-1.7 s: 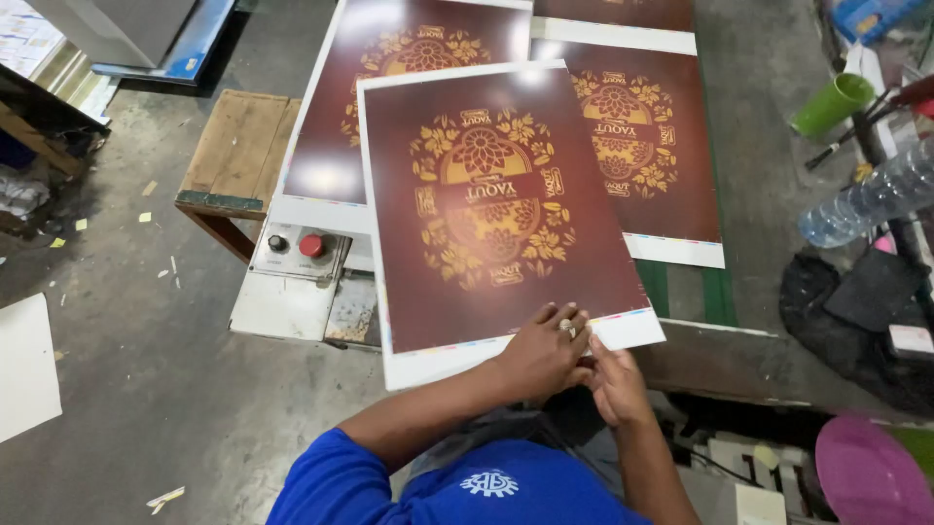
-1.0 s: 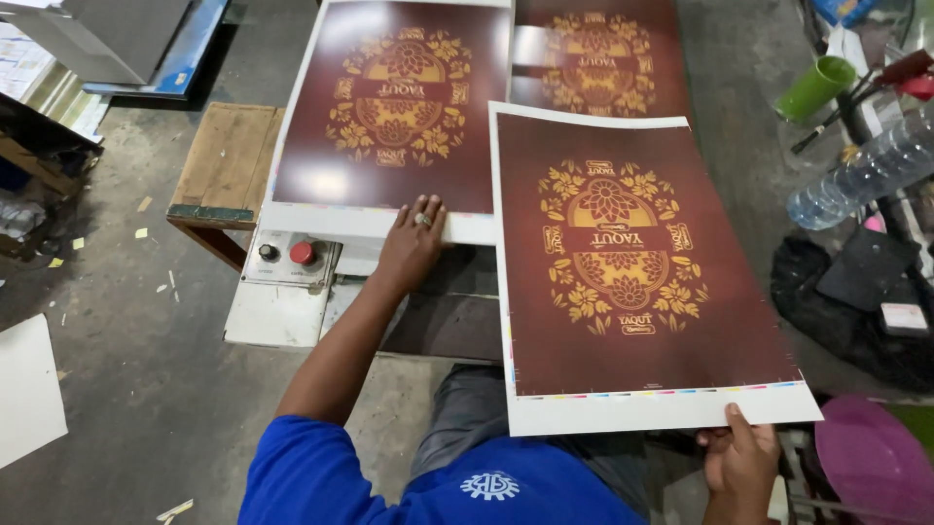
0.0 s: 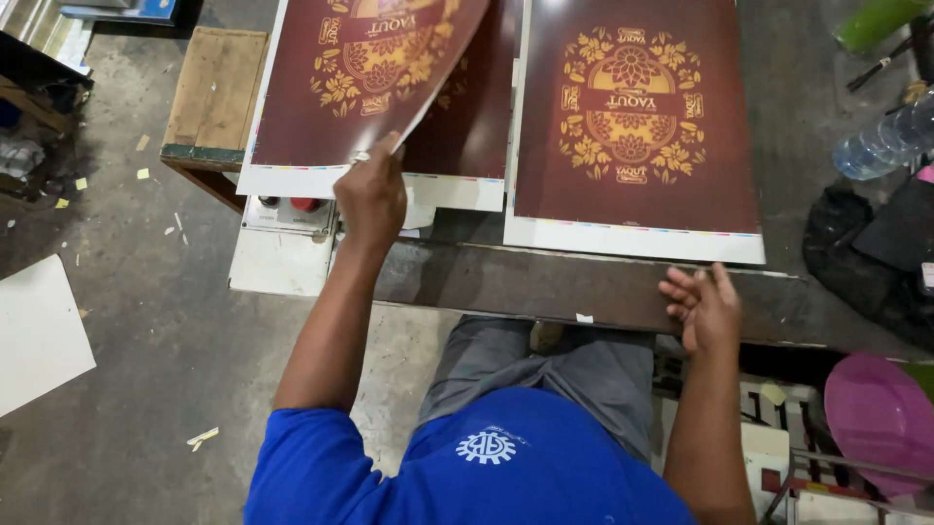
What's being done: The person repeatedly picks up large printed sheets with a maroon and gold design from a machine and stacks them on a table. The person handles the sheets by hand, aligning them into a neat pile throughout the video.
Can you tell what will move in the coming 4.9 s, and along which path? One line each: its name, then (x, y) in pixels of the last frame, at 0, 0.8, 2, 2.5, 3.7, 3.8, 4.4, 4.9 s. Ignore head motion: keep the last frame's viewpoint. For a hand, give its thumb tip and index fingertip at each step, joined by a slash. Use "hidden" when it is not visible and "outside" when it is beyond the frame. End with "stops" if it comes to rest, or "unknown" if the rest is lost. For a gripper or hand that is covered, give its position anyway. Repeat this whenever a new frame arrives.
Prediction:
maroon and gold printed sheet: (372, 58) (548, 160) (640, 145) (638, 46) outside outside hidden hidden
maroon and gold printed sheet: (460, 124) (460, 124) (400, 55) (419, 23) (589, 121) (634, 133) (659, 85) outside
left hand: (397, 152)/(399, 135) (529, 245)/(527, 213) (437, 181)/(435, 164) (436, 185)/(437, 167) (477, 104)/(465, 63) (474, 84)/(445, 25) (451, 110)/(434, 59) (421, 64)/(421, 59)
right hand: (701, 272)/(705, 264) (659, 310)/(658, 298) (719, 283)/(719, 275) (707, 167)/(701, 162) (691, 296)/(696, 285) (722, 321)/(730, 311) (714, 276)/(720, 265) (695, 162)/(700, 153)

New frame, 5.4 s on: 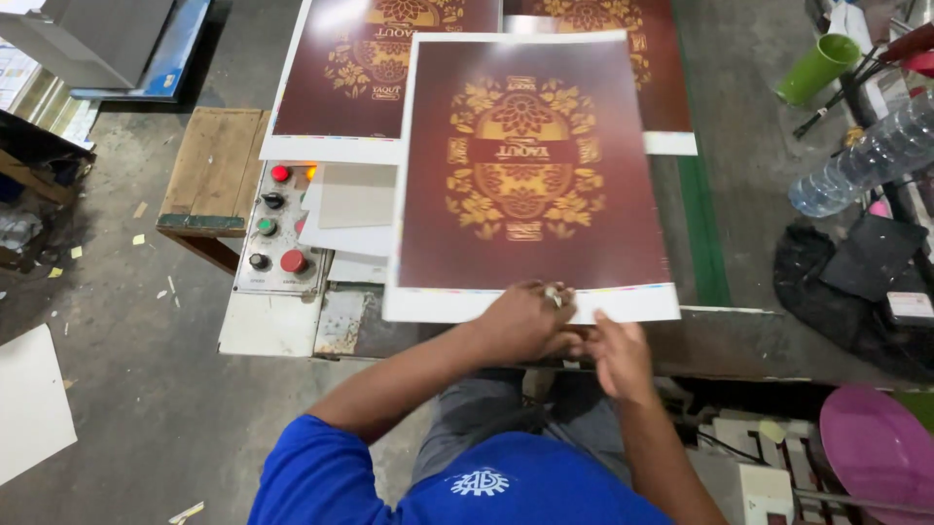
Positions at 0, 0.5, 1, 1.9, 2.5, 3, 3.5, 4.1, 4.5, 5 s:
maroon and gold printed sheet: (525, 165) (625, 248) (614, 169) (607, 34) outside outside hidden hidden hidden hidden
maroon and gold printed sheet: (365, 61) (365, 61) (365, 61) outside (523, 45) (620, 131) (605, 92) (650, 116) (650, 116) hidden
maroon and gold printed sheet: hidden hidden hidden hidden outside outside outside (587, 270) (627, 274) (611, 257)
left hand: (580, 340)/(569, 299) (468, 194)/(432, 144) (446, 167)/(434, 149) (445, 165)/(428, 162) (551, 232)/(553, 210) (451, 171)/(426, 126) (423, 168)/(426, 151) (564, 314)/(558, 292) (475, 182)/(450, 132) (433, 157)/(426, 104)
right hand: (597, 315)/(585, 308) (714, 398)/(719, 389) (685, 294)/(683, 286) (659, 146)/(652, 147) (568, 237)/(557, 227) (707, 277)/(711, 265) (679, 201)/(682, 198) (573, 310)/(557, 303) (688, 343)/(693, 334) (690, 331)/(694, 323)

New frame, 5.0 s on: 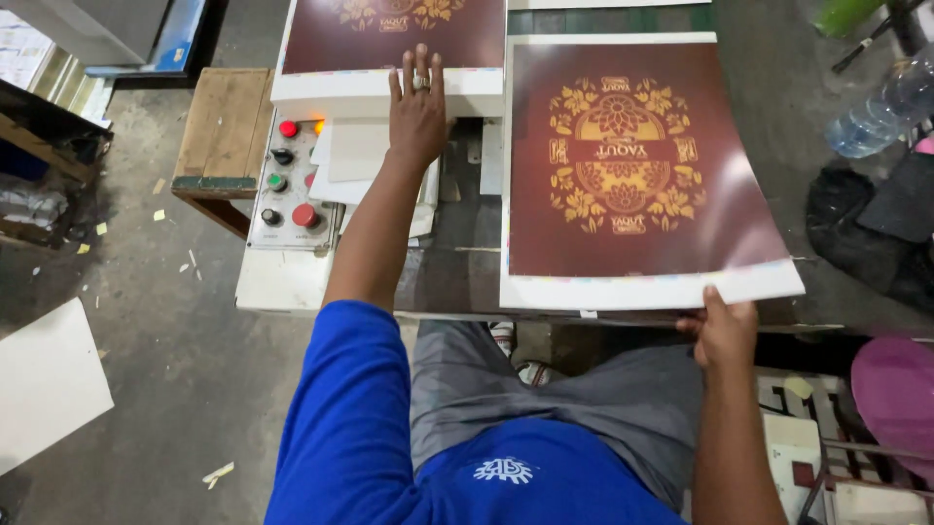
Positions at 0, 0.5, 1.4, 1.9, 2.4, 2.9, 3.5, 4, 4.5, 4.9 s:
maroon and gold printed sheet: (628, 163) (660, 90) (660, 90) (660, 90) hidden hidden hidden hidden hidden hidden
maroon and gold printed sheet: (394, 26) (397, 1) (585, 179) (637, 157) (622, 50) (622, 50) (622, 50) hidden hidden hidden
maroon and gold printed sheet: hidden hidden (390, 25) (390, 25) outside (538, 156) (646, 208) (634, 151) (666, 100) (666, 100)
maroon and gold printed sheet: hidden hidden hidden hidden hidden (380, 8) (380, 8) (392, 52) (484, 93) (586, 158)
left hand: (443, 111)/(434, 53) (441, 93)/(432, 92) (490, 140)/(481, 107) (450, 101)/(434, 73) (433, 73)/(428, 78) (601, 325)/(597, 302) (472, 124)/(435, 61) (456, 107)/(440, 99) (517, 226)/(514, 202) (543, 210)/(543, 178)
right hand: (709, 286)/(714, 279) (695, 217)/(702, 207) (700, 309)/(707, 292) (742, 315)/(749, 300) (705, 216)/(704, 208) (615, 295)/(598, 287) (744, 343)/(753, 328) (714, 278)/(716, 268) (623, 295)/(621, 270) (674, 310)/(681, 295)

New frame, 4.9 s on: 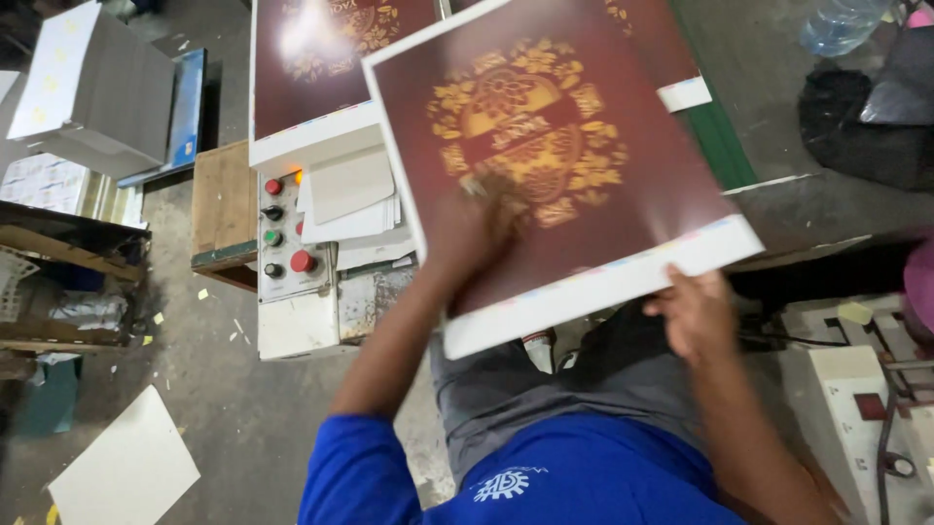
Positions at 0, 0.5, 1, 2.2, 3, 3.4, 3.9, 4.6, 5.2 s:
maroon and gold printed sheet: (533, 149) (636, 165) (608, 161) outside outside hidden hidden hidden hidden
maroon and gold printed sheet: (321, 51) (321, 51) (329, 72) (511, 167) (533, 140) (491, 80) outside stops
maroon and gold printed sheet: hidden hidden hidden (310, 45) (310, 45) (306, 45) (354, 66) (515, 148) (625, 165)
left hand: (513, 208)/(503, 178) (404, 138)/(367, 106) (375, 127)/(377, 125) (442, 169)/(441, 163) (407, 111)/(379, 84) (400, 104)/(383, 104) (438, 157)/(436, 165) (478, 234)/(462, 205) (413, 152)/(372, 115)
right hand: (670, 267)/(673, 251) (780, 295)/(784, 284) (738, 280)/(744, 263) (692, 271)/(696, 256) (768, 277)/(774, 266) (720, 190)/(723, 177) (663, 266)/(657, 248) (648, 243)/(654, 225) (770, 295)/(776, 285)

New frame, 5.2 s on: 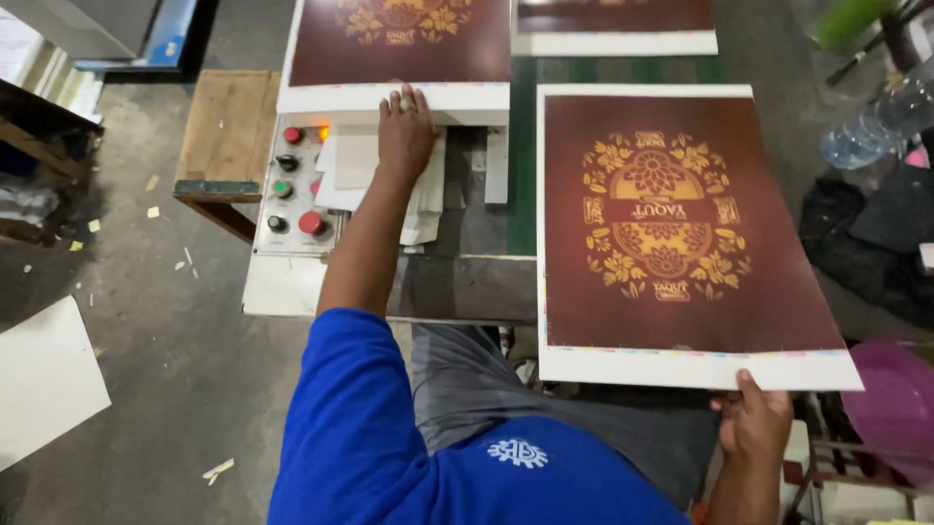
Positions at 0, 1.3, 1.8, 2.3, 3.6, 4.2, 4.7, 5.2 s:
maroon and gold printed sheet: (665, 222) outside outside hidden hidden hidden hidden hidden
maroon and gold printed sheet: (401, 32) (529, 116) (645, 188) (642, 177) (614, 68) hidden hidden hidden
maroon and gold printed sheet: hidden outside outside (422, 58) (686, 218) (681, 188) (717, 123) (717, 123)
maroon and gold printed sheet: hidden hidden hidden hidden (404, 48) (417, 71) (474, 111) (570, 199)
left hand: (444, 139)/(413, 90) (580, 268)/(581, 233) (456, 145)/(418, 98) (433, 126)/(425, 126) (475, 141)/(439, 94) (452, 136)/(449, 128) (513, 244)/(508, 227) (594, 244)/(585, 234)
right hand: (743, 369)/(749, 361) (594, 260)/(584, 250) (720, 339)/(725, 326) (683, 313)/(686, 301) (724, 381)/(727, 370) (710, 352)/(715, 338) (662, 319)/(661, 301) (687, 349)/(684, 329)

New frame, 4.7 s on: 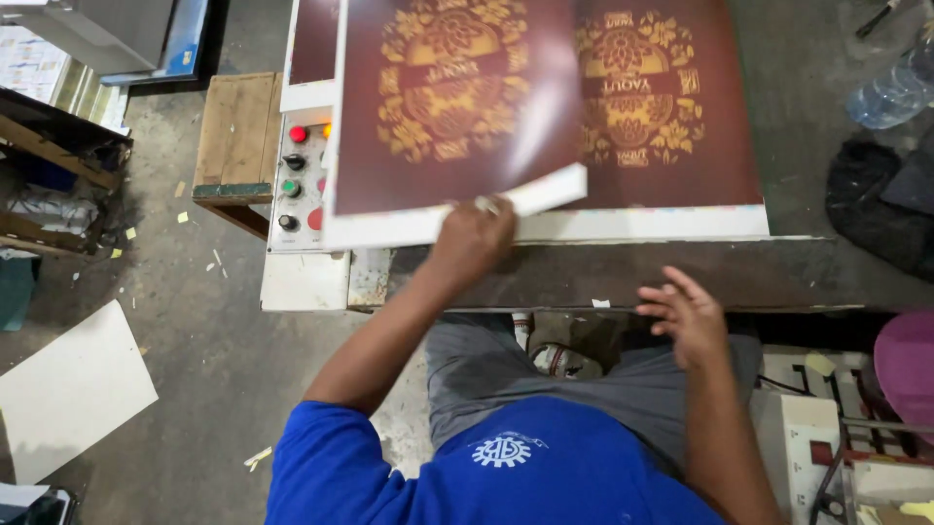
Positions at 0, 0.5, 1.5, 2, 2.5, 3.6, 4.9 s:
maroon and gold printed sheet: (455, 88) (564, 171) (658, 194) (656, 180) (645, 134) outside hidden
maroon and gold printed sheet: (311, 44) (311, 44) (401, 44) (398, 51) (408, 39) outside (642, 11)
left hand: (508, 222)/(502, 205) (590, 216)/(581, 207) (436, 104)/(431, 113) (428, 140)/(424, 150) (437, 149)/(435, 153) (435, 202)/(435, 170) (455, 103)/(440, 79)
right hand: (669, 288)/(669, 270) (694, 318)/(691, 298) (762, 356)/(762, 342) (755, 349)/(758, 332) (735, 275)/(736, 265) (679, 2)/outside (752, 157)/(760, 143)

